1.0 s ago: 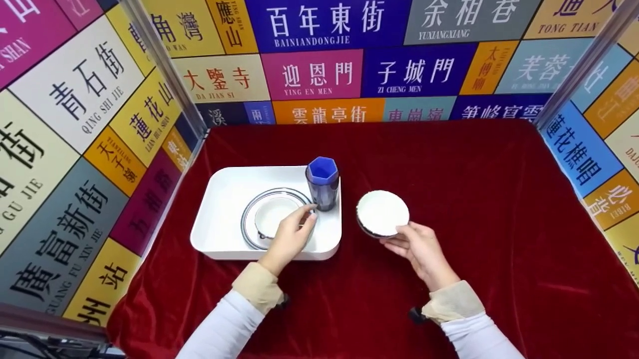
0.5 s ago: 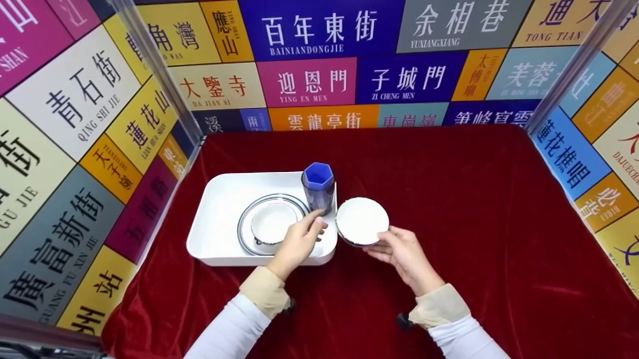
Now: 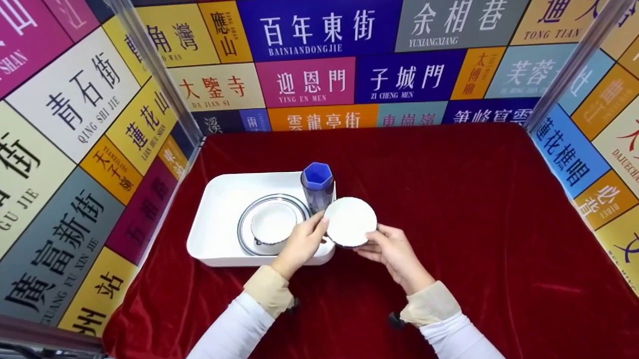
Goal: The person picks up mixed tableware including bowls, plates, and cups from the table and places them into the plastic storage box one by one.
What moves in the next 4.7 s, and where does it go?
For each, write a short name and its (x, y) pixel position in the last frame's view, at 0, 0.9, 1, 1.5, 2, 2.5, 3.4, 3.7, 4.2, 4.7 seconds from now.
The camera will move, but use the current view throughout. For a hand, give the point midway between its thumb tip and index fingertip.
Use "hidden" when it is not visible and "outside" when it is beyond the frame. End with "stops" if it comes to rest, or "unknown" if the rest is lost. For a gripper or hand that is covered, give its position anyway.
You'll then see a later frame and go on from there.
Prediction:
white bowl with dark patterned exterior: (349, 221) (331, 220) (330, 220) (305, 210) (285, 208) (275, 212) (272, 218) stops
left hand: (333, 209) (318, 208) (316, 209) (293, 201) (273, 200) (262, 201) (259, 204) (258, 207) (258, 211) (259, 214)
right hand: (369, 226) (353, 221) (354, 219) (354, 228) (348, 232) (339, 234) stops

